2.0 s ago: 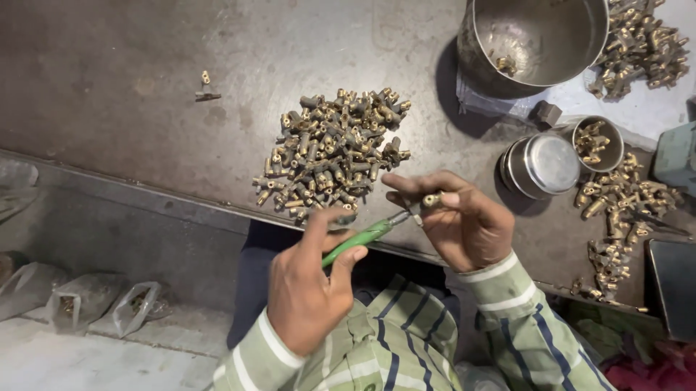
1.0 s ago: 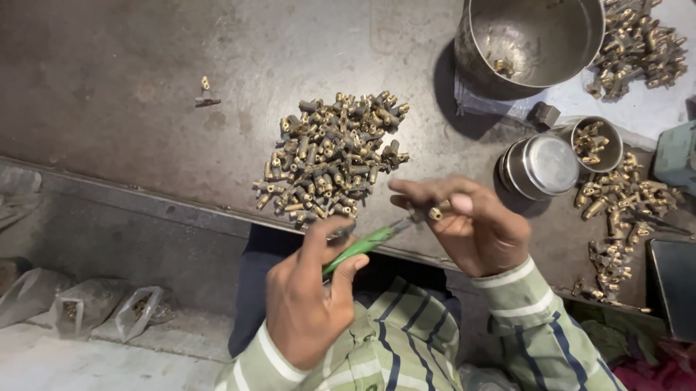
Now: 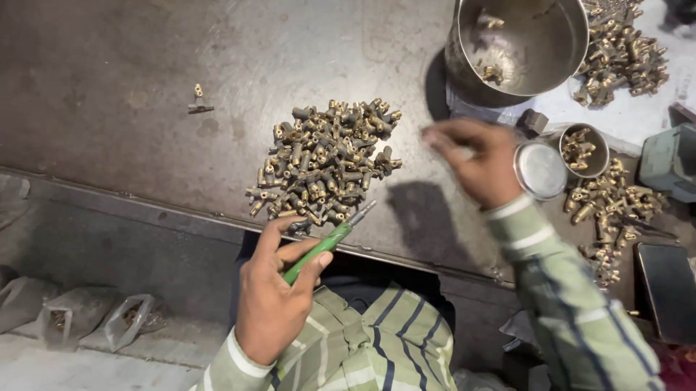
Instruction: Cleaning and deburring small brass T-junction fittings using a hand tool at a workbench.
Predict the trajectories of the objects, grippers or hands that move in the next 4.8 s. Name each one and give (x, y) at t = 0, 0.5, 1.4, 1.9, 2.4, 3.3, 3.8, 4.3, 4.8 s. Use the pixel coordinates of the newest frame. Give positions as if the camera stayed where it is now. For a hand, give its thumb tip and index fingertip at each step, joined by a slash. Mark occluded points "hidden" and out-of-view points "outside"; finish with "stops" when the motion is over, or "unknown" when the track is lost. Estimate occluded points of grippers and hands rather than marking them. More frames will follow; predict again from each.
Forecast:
green-handled deburring tool: (323, 247) (327, 241) (340, 255) (326, 272) (375, 259) (455, 305) (455, 308) (348, 237) (367, 249)
brass T-junction fitting: (383, 156) (394, 176) (384, 212) (366, 234) (405, 256) (464, 269) (436, 246) (408, 223) (436, 213)
left hand: (327, 253)/(305, 221) (327, 247)/(308, 216) (336, 260)/(322, 228) (320, 279)/(304, 251) (372, 267)/(341, 220) (358, 265)/(391, 215) (367, 270)/(390, 217) (340, 254)/(319, 216) (341, 250)/(336, 212)
right hand: (435, 134)/(435, 124) (400, 180)/(401, 176) (384, 234)/(389, 227) (376, 226)/(370, 208) (393, 243)/(376, 227) (428, 265)/(409, 236) (429, 259)/(405, 232) (418, 206)/(402, 193) (447, 203)/(427, 179)

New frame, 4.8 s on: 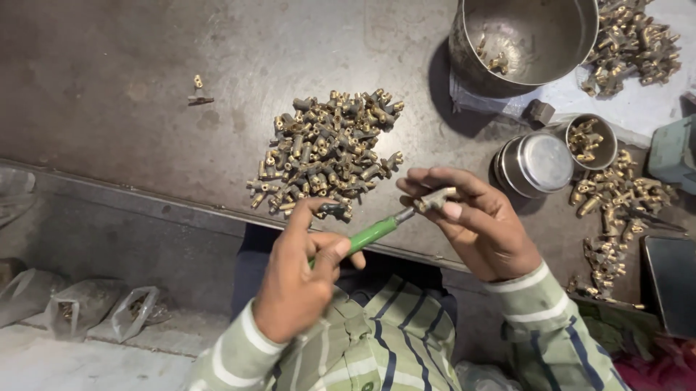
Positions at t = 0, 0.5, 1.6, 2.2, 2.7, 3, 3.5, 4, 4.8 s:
green-handled deburring tool: (364, 237) (336, 244) (357, 245) (362, 239) (340, 242) (369, 261) (357, 251) (352, 241) (314, 234)
brass T-junction fitting: (433, 200) (403, 205) (410, 200) (436, 179) (408, 205) (483, 156) (420, 216) (437, 183) hidden
left hand: (338, 238)/(333, 200) (321, 252)/(307, 206) (346, 247)/(332, 214) (353, 250)/(344, 217) (327, 246)/(329, 216) (350, 260)/(364, 237) (352, 262)/(341, 217) (347, 252)/(333, 206) (308, 253)/(290, 212)
right hand: (444, 190)/(425, 167) (422, 196)/(407, 189) (425, 196)/(414, 187) (454, 172)/(438, 174) (418, 205)/(409, 198) (482, 170)/(471, 167) (437, 212)/(417, 202) (450, 190)/(442, 175) (408, 181)/(395, 161)

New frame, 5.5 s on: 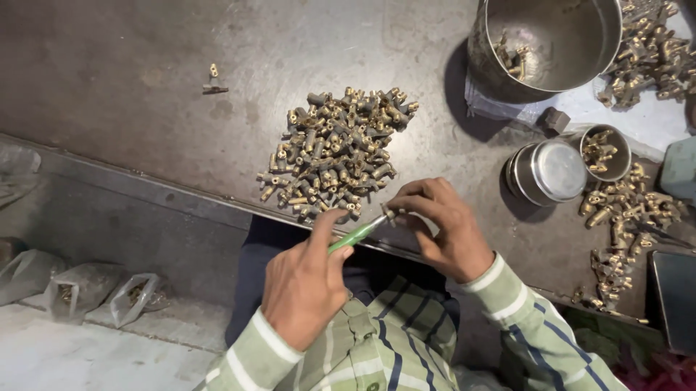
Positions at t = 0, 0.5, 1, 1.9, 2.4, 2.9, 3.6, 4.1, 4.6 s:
green-handled deburring tool: (350, 238) (313, 261) (379, 245) (461, 298) (458, 295) (449, 285) (370, 231) (365, 229) (358, 218)
brass T-junction fitting: (395, 211) (382, 217) (407, 230) (471, 261) (467, 260) (462, 225) (455, 183) (427, 197) (405, 192)
left hand: (346, 248)/(345, 212) (308, 272)/(294, 242) (371, 241)/(353, 203) (347, 246)/(391, 198) (389, 260)/(399, 199) (381, 266)/(391, 205) (350, 239)/(340, 210) (343, 236)/(340, 207) (330, 242)/(336, 214)
right hand: (416, 225)/(394, 203) (389, 212)/(383, 196) (402, 228)/(383, 213) (434, 253)/(412, 225) (431, 256)/(416, 221) (433, 240)/(411, 213) (481, 171)/(458, 163) (449, 188)/(431, 177) (427, 183)/(411, 188)

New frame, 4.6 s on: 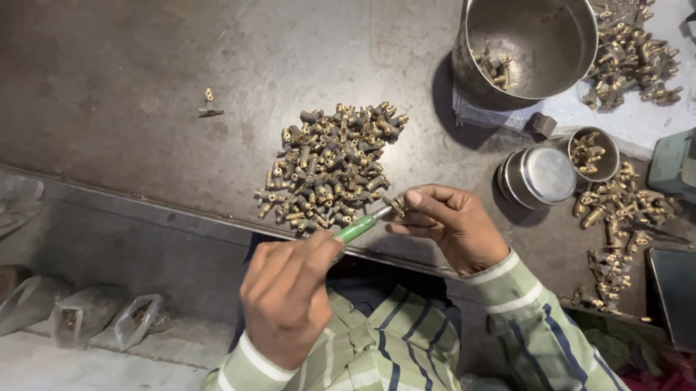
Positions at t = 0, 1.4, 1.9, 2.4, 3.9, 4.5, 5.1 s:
green-handled deburring tool: (348, 234) (358, 243) (358, 245) (367, 249) (338, 229) (321, 237) (365, 236)
brass T-junction fitting: (397, 204) (415, 198) (421, 208) (450, 184) hidden hidden hidden
brass T-junction fitting: hidden hidden hidden hidden hidden (392, 138) (399, 206)
left hand: (322, 258)/(326, 231) (354, 247)/(345, 218) (352, 252)/(340, 219) (346, 257)/(342, 227) (333, 239)/(320, 204) (317, 244)/(301, 213) (348, 268)/(353, 228)
right hand: (417, 195)/(403, 200) (431, 191)/(419, 193) (441, 196)/(421, 192) (455, 190)/(445, 180) (424, 148)/(423, 140) (405, 141)/(407, 134) (404, 222)/(402, 215)

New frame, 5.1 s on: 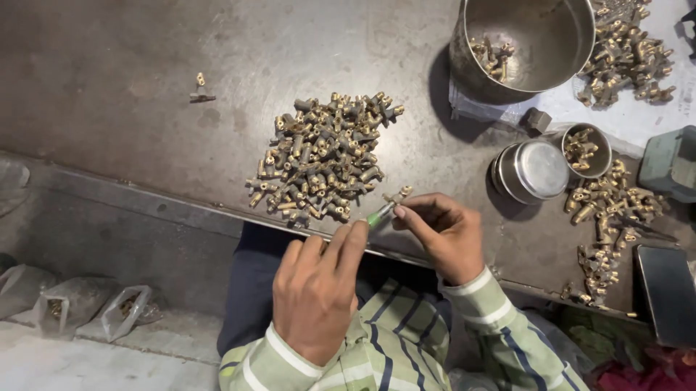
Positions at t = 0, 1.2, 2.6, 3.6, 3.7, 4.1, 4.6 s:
green-handled deburring tool: (365, 226) (361, 260) (464, 297) (356, 237) (364, 238) (363, 235) (357, 232)
brass T-junction fitting: (398, 198) (420, 253) hidden (449, 175) (448, 176) (425, 198) (418, 200)
left hand: (348, 257)/(353, 217) (349, 248)/(339, 212) (375, 266)/(405, 213) (341, 248)/(331, 215) (349, 250)/(341, 217) (346, 245)/(345, 208) (338, 250)/(346, 219)
right hand: (402, 213)/(400, 207) (414, 213)/(389, 206) (448, 253)/(419, 226) (471, 168)/(450, 154) (469, 168)/(449, 155) (447, 190)/(428, 180) (428, 193)/(411, 184)

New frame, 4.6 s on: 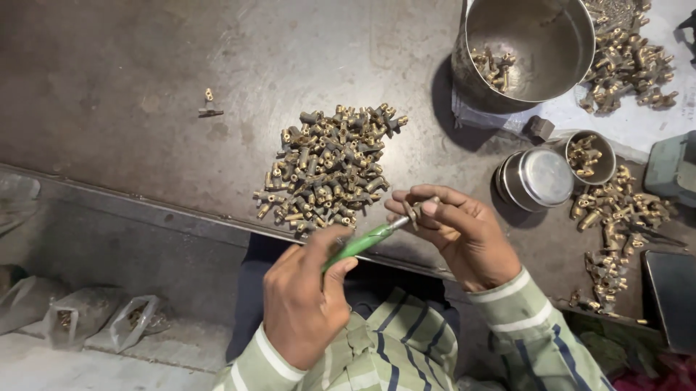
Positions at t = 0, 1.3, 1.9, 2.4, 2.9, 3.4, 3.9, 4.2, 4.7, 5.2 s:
green-handled deburring tool: (359, 244) (365, 253) (359, 243) (356, 251) (341, 259) (346, 252) (342, 251) (365, 268) (366, 249) (375, 258)
brass T-junction fitting: (420, 211) (420, 209) (406, 213) (411, 210) (400, 221) (392, 213) (401, 210) (416, 229) (413, 225) (423, 222)
left hand: (340, 263)/(348, 232) (354, 255)/(347, 228) (343, 260)/(339, 229) (350, 262)/(342, 228) (338, 269)/(328, 235) (332, 267)/(308, 232) (336, 261)/(314, 235) (346, 268)/(338, 236) (344, 269)/(349, 239) (370, 267)/(364, 234)
right hand: (430, 204)/(412, 195) (436, 202)/(424, 199) (430, 200)/(412, 200) (425, 211)/(411, 192) (421, 202)/(407, 180) (197, 262)/(217, 154) (422, 197)/(412, 188) (435, 221)/(423, 212) (431, 216)/(419, 211) (437, 218)/(424, 210)

